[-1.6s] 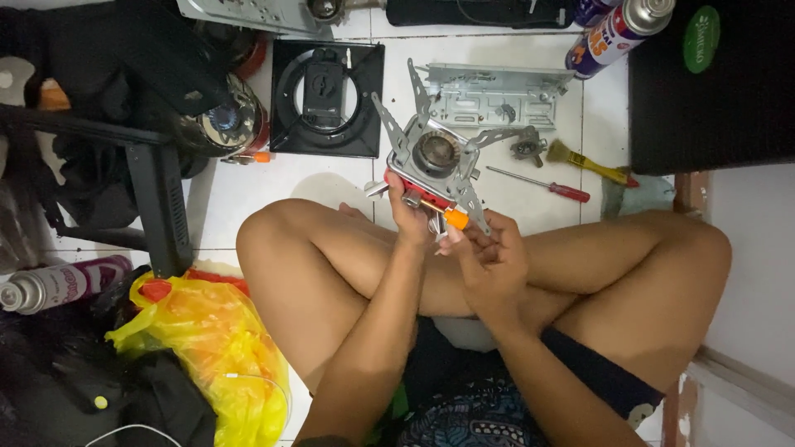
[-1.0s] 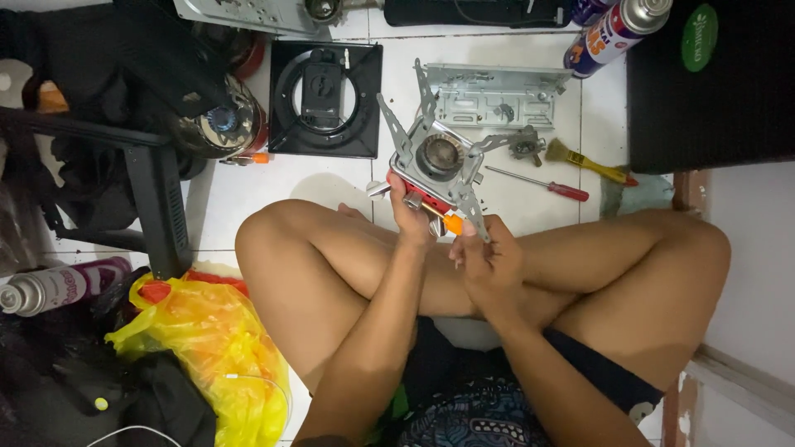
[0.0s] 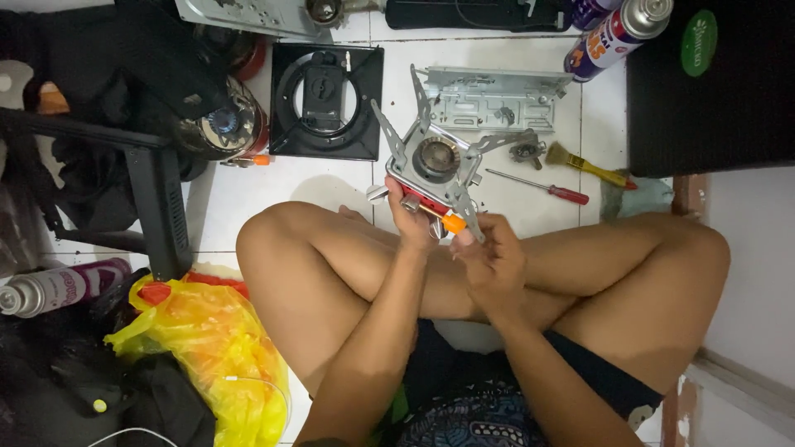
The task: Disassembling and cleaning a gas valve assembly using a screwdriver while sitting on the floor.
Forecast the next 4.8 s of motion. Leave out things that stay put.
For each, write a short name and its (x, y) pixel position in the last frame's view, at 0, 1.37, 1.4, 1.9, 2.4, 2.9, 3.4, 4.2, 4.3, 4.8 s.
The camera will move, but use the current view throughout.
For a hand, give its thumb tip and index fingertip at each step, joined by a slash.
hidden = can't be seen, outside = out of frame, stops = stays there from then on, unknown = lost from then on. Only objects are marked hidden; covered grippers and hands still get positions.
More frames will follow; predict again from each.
left hand: (382, 186)/(407, 161) (409, 202)/(424, 167) (408, 203)/(422, 167) (403, 201)/(420, 162) (400, 197)/(419, 159) (404, 199)/(422, 164) (404, 198)/(424, 160) (411, 202)/(428, 167) (406, 199)/(423, 160) (413, 203)/(429, 164)
right hand: (462, 234)/(461, 226) (486, 215)/(479, 228) (484, 215)/(479, 228) (483, 217)/(474, 221) (480, 217)/(477, 211) (484, 217)/(480, 212) (477, 224)/(474, 220) (497, 212)/(479, 212) (472, 228)/(480, 209) (497, 215)/(481, 228)

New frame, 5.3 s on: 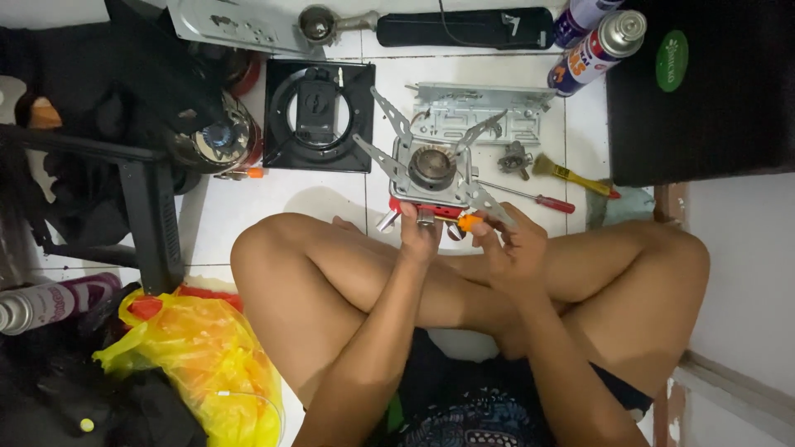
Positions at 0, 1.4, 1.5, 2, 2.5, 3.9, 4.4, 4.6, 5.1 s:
red and silver camping stove: (431, 176) (403, 167) (408, 166) (414, 170) (413, 171) (446, 189) stops
round silver valve adapter: hidden (455, 217) (455, 217) (457, 215) (468, 208) (459, 208) (465, 202) (461, 203) (459, 206)
left hand: (404, 205)/(420, 171) (382, 169)/(402, 168) (386, 165)/(405, 167) (401, 163)/(412, 176) (402, 158)/(413, 175) (428, 192)/(447, 180) (441, 202)/(455, 186) (454, 206)/(454, 184) (451, 214)/(451, 191)
right hand: (478, 221)/(473, 222) (500, 221)/(499, 215) (474, 227)/(478, 210) (449, 227)/(472, 208) (460, 220)/(477, 203) (451, 221)/(476, 195) (454, 220)/(481, 192) (455, 221)/(477, 188) (452, 224)/(470, 187)

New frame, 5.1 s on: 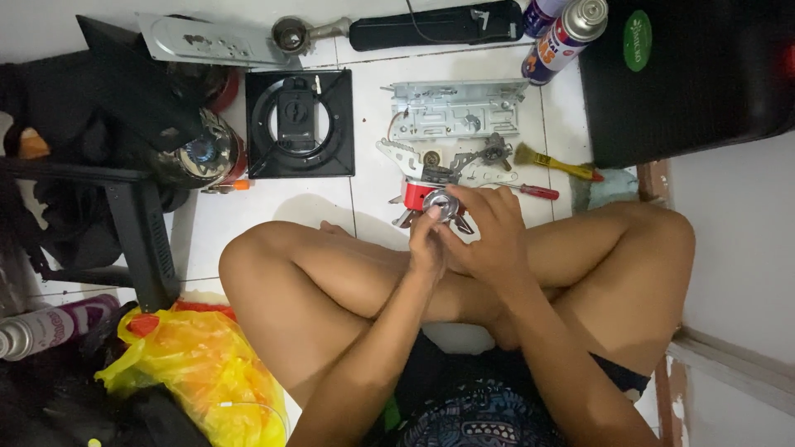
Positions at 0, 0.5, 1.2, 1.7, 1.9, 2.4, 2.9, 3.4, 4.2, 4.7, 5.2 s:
red and silver camping stove: (431, 187) (425, 189) (427, 190) (426, 190) (427, 189) (428, 190) (398, 175) stops
round silver valve adapter: (440, 206) (434, 207) (438, 206) (437, 205) (437, 205) (437, 205) (400, 188) stops
red-handled screwdriver: (519, 187) (519, 187) (519, 187) (519, 187) (519, 187) (519, 187) (519, 187) (501, 182) (571, 213) (492, 229) (493, 226)
left hand: (435, 214)/(435, 191) (398, 202)/(418, 183) (407, 199)/(423, 187) (408, 200)/(422, 187) (409, 200)/(422, 187) (408, 194)/(418, 187) (371, 184)/(387, 174) (369, 181)/(387, 169) (380, 186)/(402, 172) (376, 182)/(392, 171) (375, 185)/(396, 169)
right hand: (432, 224)/(446, 187) (425, 226)/(445, 188) (426, 222)/(448, 186) (428, 223)/(447, 187) (428, 223)/(448, 186) (427, 226)/(448, 186) (499, 210)/(498, 203) (512, 194)/(512, 174) (580, 208)/(585, 199) (493, 236)/(502, 229) (494, 230)/(500, 223)

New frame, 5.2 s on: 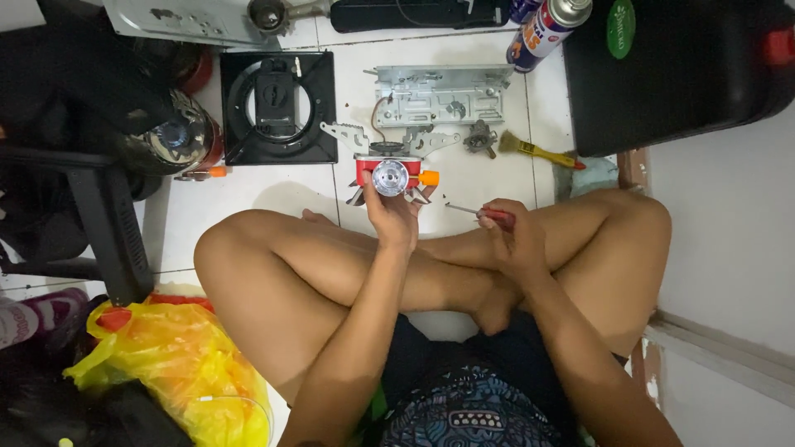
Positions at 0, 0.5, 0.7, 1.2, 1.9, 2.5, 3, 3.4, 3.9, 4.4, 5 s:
red and silver camping stove: (389, 163) (381, 163) (379, 163) (379, 166) (377, 170) (379, 170) (378, 170) (374, 171) (364, 173) (364, 173) (378, 166)
round silver valve adapter: (390, 178) (382, 177) (379, 178) (373, 184) (365, 189) (364, 189) (365, 190) (365, 191) (358, 194) (359, 194) (376, 178)
red-handled screwdriver: (482, 212) (525, 223) (521, 236) (496, 233) (490, 236) (497, 232) (493, 233) (487, 236) (480, 241) (479, 241) (530, 236)
tiny dark screw: (447, 204) (439, 209) (424, 221) hidden hidden hidden hidden hidden hidden hidden (436, 214)
left hand: (361, 172)/(382, 157) (353, 173)/(382, 157) (345, 176)/(381, 159) (344, 177)/(389, 160) (343, 180)/(388, 163) (351, 182)/(390, 169) (348, 182)/(389, 165) (347, 187)/(381, 167) (343, 190)/(375, 167) (342, 188)/(377, 166) (351, 172)/(382, 167)
right hand: (482, 217)/(488, 210) (563, 224)/(574, 210) (579, 237)/(570, 223) (553, 236)/(545, 222) (542, 240)/(535, 225) (550, 238)/(542, 224) (545, 239)/(539, 225) (532, 243)/(532, 230) (517, 246)/(524, 238) (511, 244)/(519, 242) (579, 241)/(581, 231)

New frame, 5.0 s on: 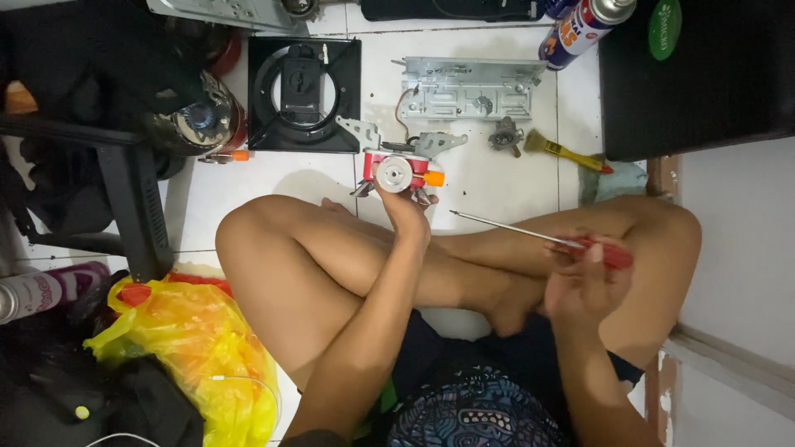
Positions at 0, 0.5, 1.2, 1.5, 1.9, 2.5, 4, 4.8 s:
red and silver camping stove: (396, 161) (426, 168) (433, 164) (432, 164) (438, 159) (440, 166) stops
round silver valve adapter: (394, 174) (426, 179) (432, 176) (429, 176) (434, 171) (441, 181) stops
red-handled screwdriver: (555, 240) (574, 229) (571, 224) (570, 223) (573, 221) (585, 217) (567, 219) (563, 219)
tiny dark screw: (453, 212) hidden hidden hidden hidden hidden (455, 180) (455, 181)
left hand: (369, 166)/(400, 162) (405, 175)/(424, 166) (405, 172)/(436, 169) (401, 172)/(435, 162) (408, 178)/(441, 160) (415, 184)/(438, 165) (420, 182)/(440, 168) (414, 187)/(437, 166)
right hand: (600, 248)/(603, 238) (621, 241)/(625, 222) (617, 234)/(620, 216) (617, 236)/(619, 216) (623, 232)/(624, 214) (625, 231)/(639, 210) (595, 232)/(620, 214) (590, 230)/(611, 216)

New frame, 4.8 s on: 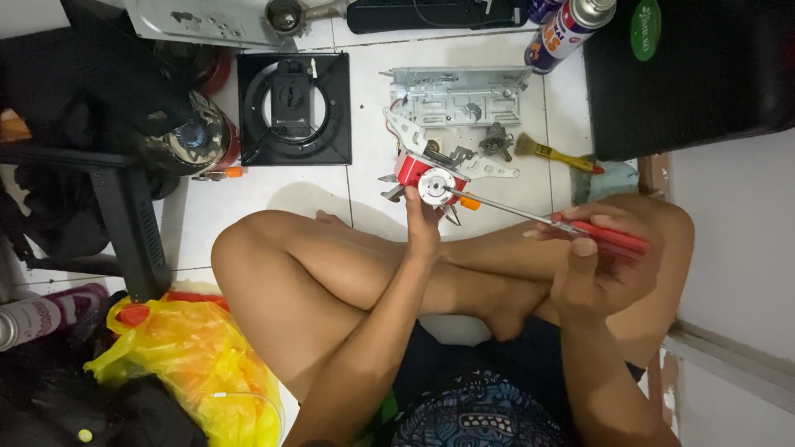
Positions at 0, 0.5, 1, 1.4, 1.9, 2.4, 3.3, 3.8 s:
red and silver camping stove: (434, 171) (432, 172) (435, 167) (435, 169) (434, 169) (435, 168) (435, 170) (430, 191)
red-handled screwdriver: (555, 223) (554, 226) (554, 227) (555, 226) (565, 222) (550, 200) (567, 205) (611, 219)
tiny dark screw: (446, 187) (443, 187) (446, 187) (447, 187) (449, 187) (446, 181) (486, 192) (509, 199)
right hand: (582, 235)/(604, 219) (582, 240)/(605, 220) (580, 243)/(606, 223) (585, 241)/(608, 222) (606, 237)/(620, 217) (608, 206)/(599, 199) (640, 211)/(625, 203) (670, 231)/(661, 218)

